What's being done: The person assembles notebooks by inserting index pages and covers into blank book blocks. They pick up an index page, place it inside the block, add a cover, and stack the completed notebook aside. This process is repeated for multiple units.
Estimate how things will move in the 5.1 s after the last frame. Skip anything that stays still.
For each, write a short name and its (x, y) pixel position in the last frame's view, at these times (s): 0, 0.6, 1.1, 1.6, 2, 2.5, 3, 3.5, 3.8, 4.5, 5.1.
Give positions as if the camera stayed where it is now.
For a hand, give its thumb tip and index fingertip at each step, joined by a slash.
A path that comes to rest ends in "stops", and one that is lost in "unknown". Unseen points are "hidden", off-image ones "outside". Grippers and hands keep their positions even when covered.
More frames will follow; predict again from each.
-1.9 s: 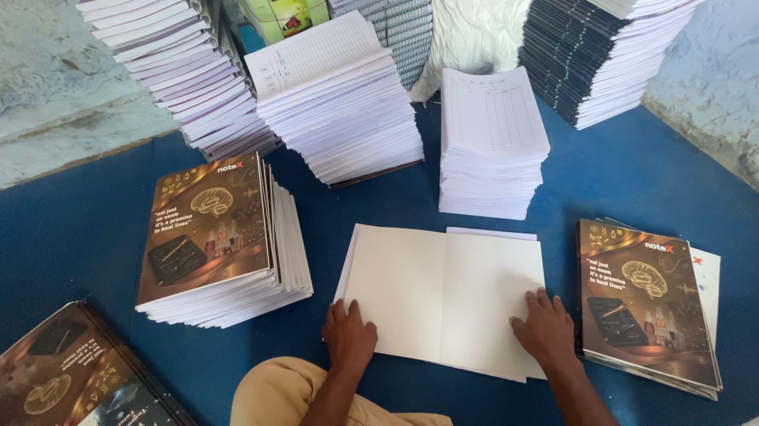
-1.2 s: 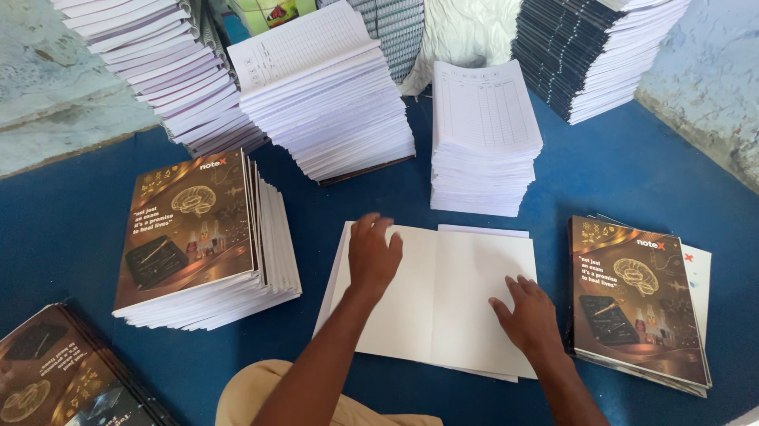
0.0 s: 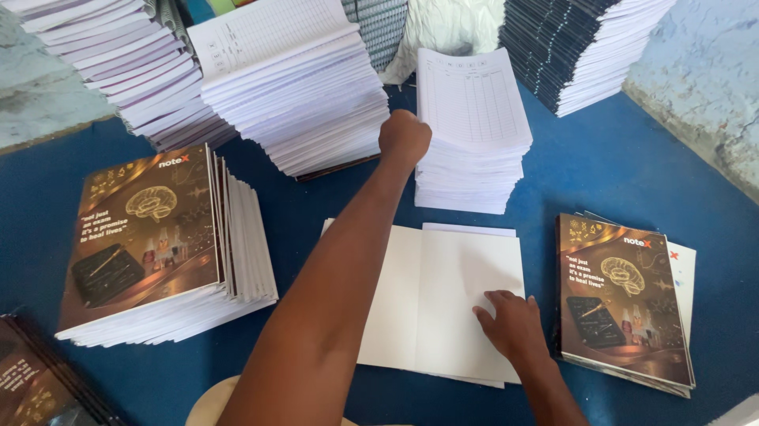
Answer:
white index page bundle: (472, 98) (472, 99) (478, 105) (480, 130) (479, 130) (479, 144) (476, 187) (478, 258) (476, 273) (477, 292) (492, 292)
left hand: (421, 126)/(417, 129) (430, 126)/(419, 122) (451, 135)/(432, 131) (455, 178)/(452, 177) (456, 171)/(455, 167) (450, 196)/(451, 185) (433, 251)/(437, 239) (430, 312)/(433, 297) (430, 328)/(432, 310) (436, 342)/(437, 327) (405, 321)/(408, 315)
right hand: (478, 309)/(488, 294) (477, 308)/(487, 293) (476, 310)/(487, 294) (477, 312)/(488, 295) (476, 311)/(488, 296) (476, 309)/(490, 296) (479, 307)/(492, 297) (509, 314)/(512, 309) (540, 284)/(512, 292) (511, 317)/(509, 307) (525, 315)/(526, 305)

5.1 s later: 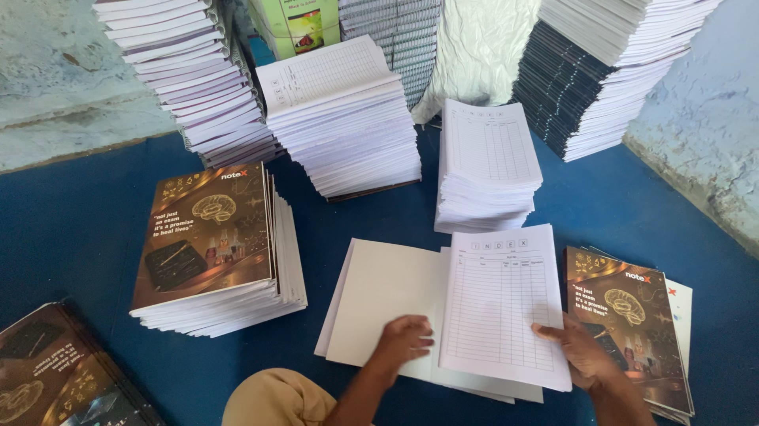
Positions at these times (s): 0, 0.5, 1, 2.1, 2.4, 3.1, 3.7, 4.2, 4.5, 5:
white index page bundle: (504, 304) (502, 314) (496, 315) (493, 314) (493, 314) (491, 316) (489, 315) (490, 315) (488, 313) (501, 314)
brown noteX notebook cover: (409, 303) (409, 303) (416, 311) (421, 305) (423, 304) (425, 301) (434, 296) (444, 294) (444, 292) (468, 294)
left hand: (425, 325)/(427, 322) (364, 301)/(366, 296) (355, 316)/(336, 305) (354, 309)/(347, 297) (355, 307)/(347, 294) (378, 312)/(377, 293) (399, 308)/(398, 290) (415, 305)/(431, 312) (426, 318)/(438, 321) (434, 320)/(438, 328)
right hand: (534, 327)/(535, 319) (530, 337)/(526, 324) (524, 338)/(528, 324) (521, 336)/(523, 322) (520, 337)/(522, 324) (517, 337)/(518, 324) stops

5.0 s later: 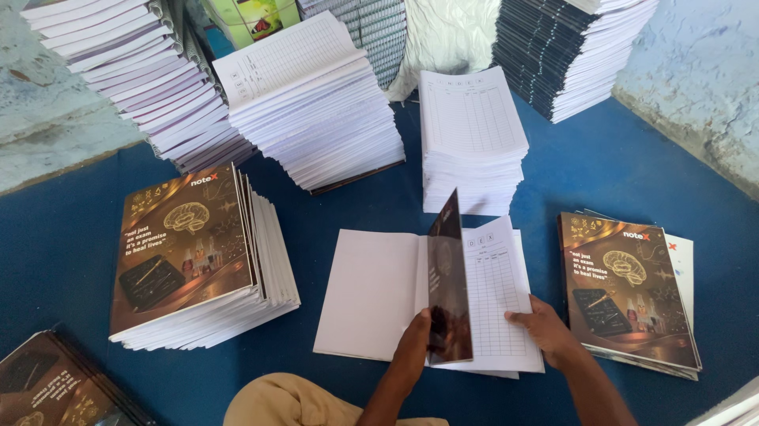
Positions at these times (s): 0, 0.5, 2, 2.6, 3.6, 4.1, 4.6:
white index page bundle: (493, 293) (512, 291) hidden hidden hidden hidden hidden
brown noteX notebook cover: (448, 284) (466, 285) (484, 297) (480, 296) (480, 297) (473, 288) (459, 283)
left hand: (425, 309)/(431, 315) (430, 314)/(438, 312) (449, 338)/(444, 317) (440, 332)/(426, 299) (449, 317)/(446, 303) (439, 311)/(438, 293) (424, 305)/(423, 288)
right hand: (508, 314)/(509, 303) (509, 314)/(507, 301) (515, 311)/(519, 310) (518, 314)/(531, 300) (518, 313)/(529, 296) (515, 294)/(523, 294) (520, 291)/(518, 309)

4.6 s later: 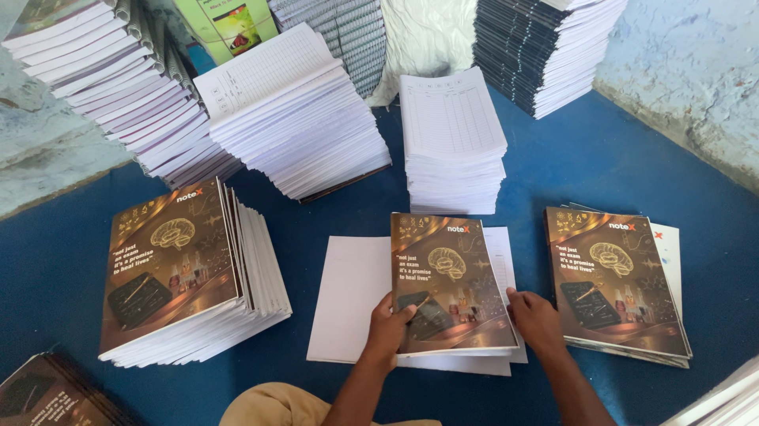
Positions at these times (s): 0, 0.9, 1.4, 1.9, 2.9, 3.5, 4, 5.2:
brown noteX notebook cover: (448, 283) (395, 257) (350, 233) (287, 216) (184, 230) (158, 251) (163, 256) (168, 258)
left hand: (414, 307)/(413, 289) (359, 289)/(359, 271) (312, 269)/(311, 253) (246, 256)/(246, 241) (137, 264)/(140, 253) (110, 283)/(110, 274) (119, 287)/(116, 279) (132, 298)/(120, 305)
right hand: (509, 288)/(509, 307) (505, 295)/(508, 301) (503, 297)/(509, 301) stops

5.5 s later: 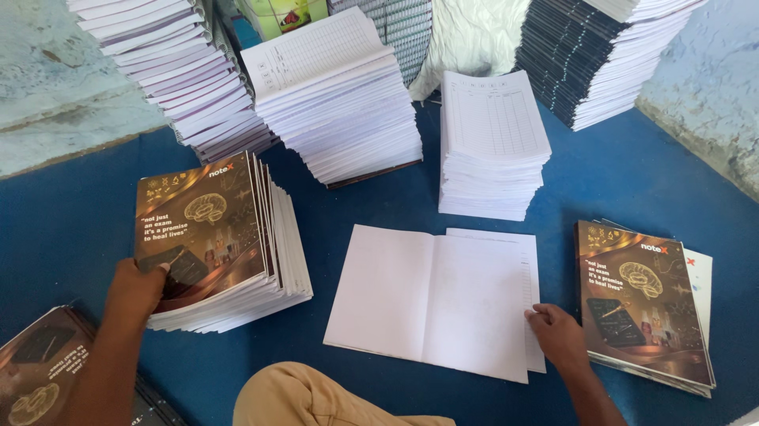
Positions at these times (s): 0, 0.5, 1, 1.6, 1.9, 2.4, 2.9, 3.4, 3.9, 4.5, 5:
brown noteX notebook cover: (640, 301) (640, 301) (640, 301) (640, 301) (640, 301) (640, 301) (640, 301) (640, 301) (641, 299) (637, 298) (596, 294)
left hand: (165, 265)/(148, 267) (161, 264)/(127, 260) (182, 235)/(154, 197) (324, 217)/(309, 188) (372, 249)/(360, 223) (405, 292)/(393, 268) (414, 307)/(403, 283) (422, 322)/(414, 301) (421, 322)/(416, 305) (422, 322)/(415, 303) (421, 320)/(413, 296)
right hand: (528, 312)/(538, 309) (524, 314)/(534, 308) (523, 314)/(532, 308) (524, 315)/(534, 309) (526, 316)/(536, 310) (526, 314)/(536, 308) (526, 313)/(536, 306) (524, 309)/(534, 299) (565, 300)/(623, 283) (566, 320)/(609, 301) (537, 314)/(558, 311)

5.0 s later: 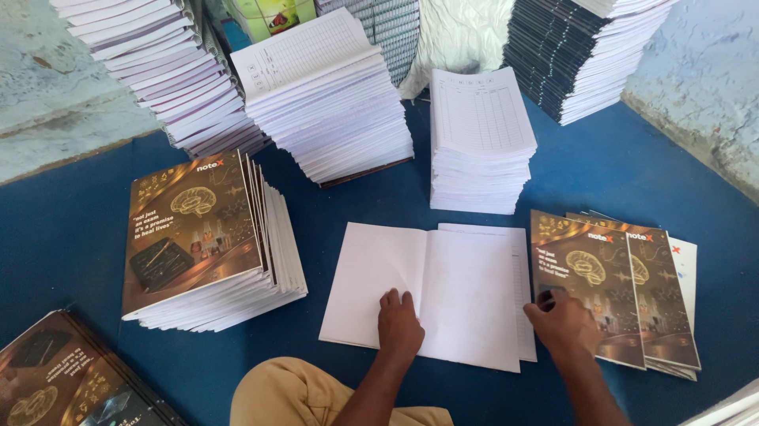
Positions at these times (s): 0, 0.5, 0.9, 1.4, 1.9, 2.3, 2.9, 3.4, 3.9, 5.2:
brown noteX notebook cover: (585, 288) (561, 285) (554, 286) (551, 288) (508, 296) (487, 298) (485, 300) (484, 294) (479, 289) (454, 292)
left hand: (414, 318)/(406, 294) (459, 320)/(452, 298) (494, 300)/(504, 309) (499, 320)/(501, 310) (460, 330)/(463, 318) (436, 335)/(437, 318) (441, 332)/(427, 307) (500, 347)/(465, 316) (515, 366)/(492, 305) (422, 314)/(428, 310)
right hand: (528, 309)/(549, 306) (504, 314)/(527, 306) (496, 311)/(527, 299) (525, 304)/(533, 291) (528, 309)/(546, 295) (517, 317)/(531, 318) (524, 313)/(540, 312) (527, 301)/(530, 298) (520, 290)/(517, 292) (489, 337)/(496, 306)

